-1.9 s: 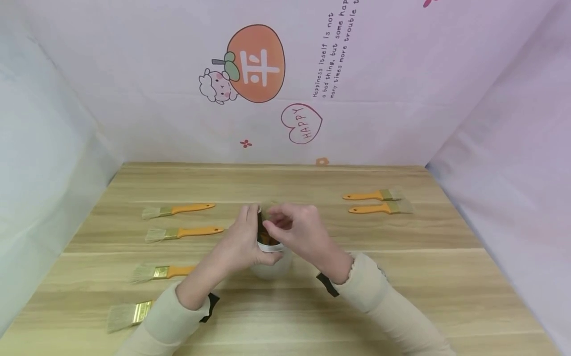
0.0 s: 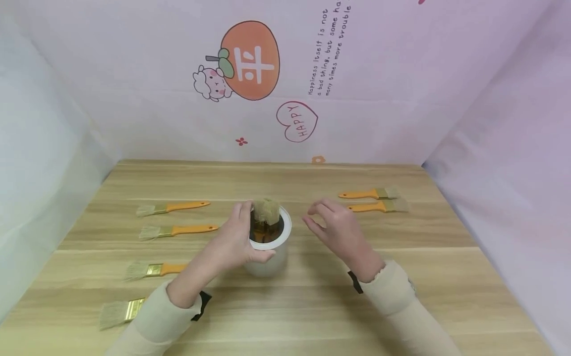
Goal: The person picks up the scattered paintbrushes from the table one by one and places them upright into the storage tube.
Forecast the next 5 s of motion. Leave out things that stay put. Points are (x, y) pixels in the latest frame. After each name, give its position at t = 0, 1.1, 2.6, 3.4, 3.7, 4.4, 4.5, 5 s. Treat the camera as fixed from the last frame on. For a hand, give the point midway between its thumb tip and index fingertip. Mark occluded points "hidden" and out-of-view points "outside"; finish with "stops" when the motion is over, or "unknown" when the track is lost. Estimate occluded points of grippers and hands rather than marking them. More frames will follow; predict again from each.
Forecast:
orange-handled paintbrush: (377, 207) (377, 207) (370, 214) (386, 220) (392, 219) (381, 183) (379, 180) (364, 174)
right hand: (313, 217) (374, 210) (385, 216) (397, 220) (404, 220) (393, 192) (390, 190) (374, 179)

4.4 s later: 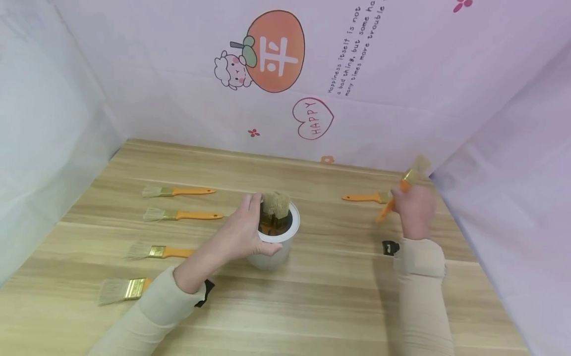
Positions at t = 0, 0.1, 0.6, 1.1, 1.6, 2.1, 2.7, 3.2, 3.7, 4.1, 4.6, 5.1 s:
orange-handled paintbrush: (402, 188) (401, 185) (388, 177) (373, 174) (355, 172) (340, 169) (328, 169) (299, 180) (284, 188) (272, 199) (266, 204) (264, 206)
right hand: (405, 198) (402, 196) (388, 184) (372, 180) (356, 178) (341, 177) (326, 179) (297, 193) (284, 201) (282, 203) (284, 202) (289, 202)

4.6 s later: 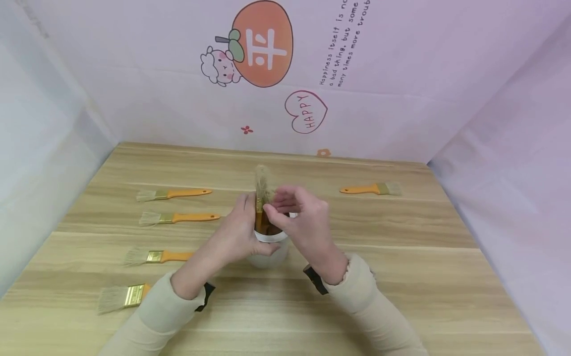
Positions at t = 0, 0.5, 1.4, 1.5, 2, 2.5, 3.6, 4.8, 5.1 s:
right hand: (277, 201) (282, 201) (280, 212) (280, 212) (282, 213) (306, 203) (349, 199) (360, 201) (364, 200)

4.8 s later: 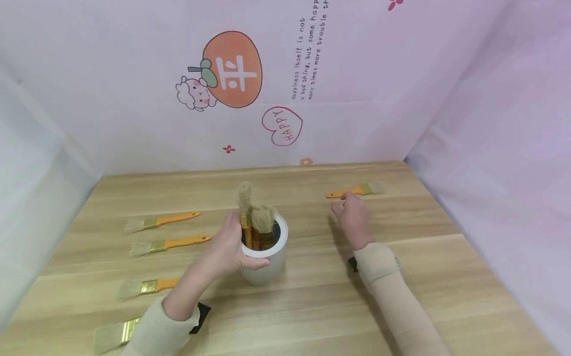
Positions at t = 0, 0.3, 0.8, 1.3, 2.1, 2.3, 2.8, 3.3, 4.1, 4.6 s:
orange-handled paintbrush: (355, 191) (355, 191) (355, 191) (354, 190) (355, 203) (356, 204) (358, 202) (358, 204) (314, 175) (282, 200)
right hand: (341, 203) (346, 202) (350, 194) (341, 198) (354, 208) (357, 208) (364, 209) (364, 212) (317, 189) (285, 213)

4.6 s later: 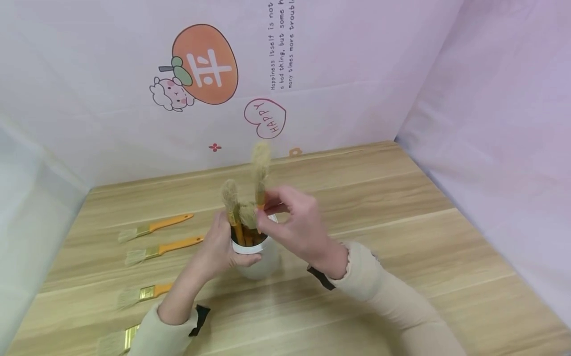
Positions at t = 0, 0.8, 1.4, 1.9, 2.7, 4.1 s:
orange-handled paintbrush: (260, 194) (247, 213) (243, 233) stops
left hand: (259, 232) (263, 237) (265, 235) (264, 235) (266, 238) (195, 218)
right hand: (264, 207) (252, 223) (263, 213) (265, 222) (254, 229) (255, 229)

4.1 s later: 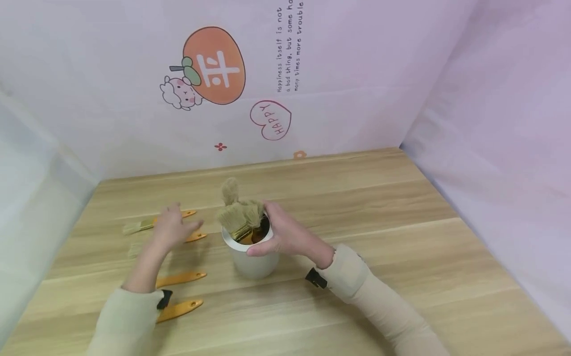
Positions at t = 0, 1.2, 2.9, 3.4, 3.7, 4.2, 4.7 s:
orange-handled paintbrush: (156, 222) (161, 221) hidden hidden (154, 206) (155, 189) (165, 168)
left hand: (198, 215) (166, 215) unknown

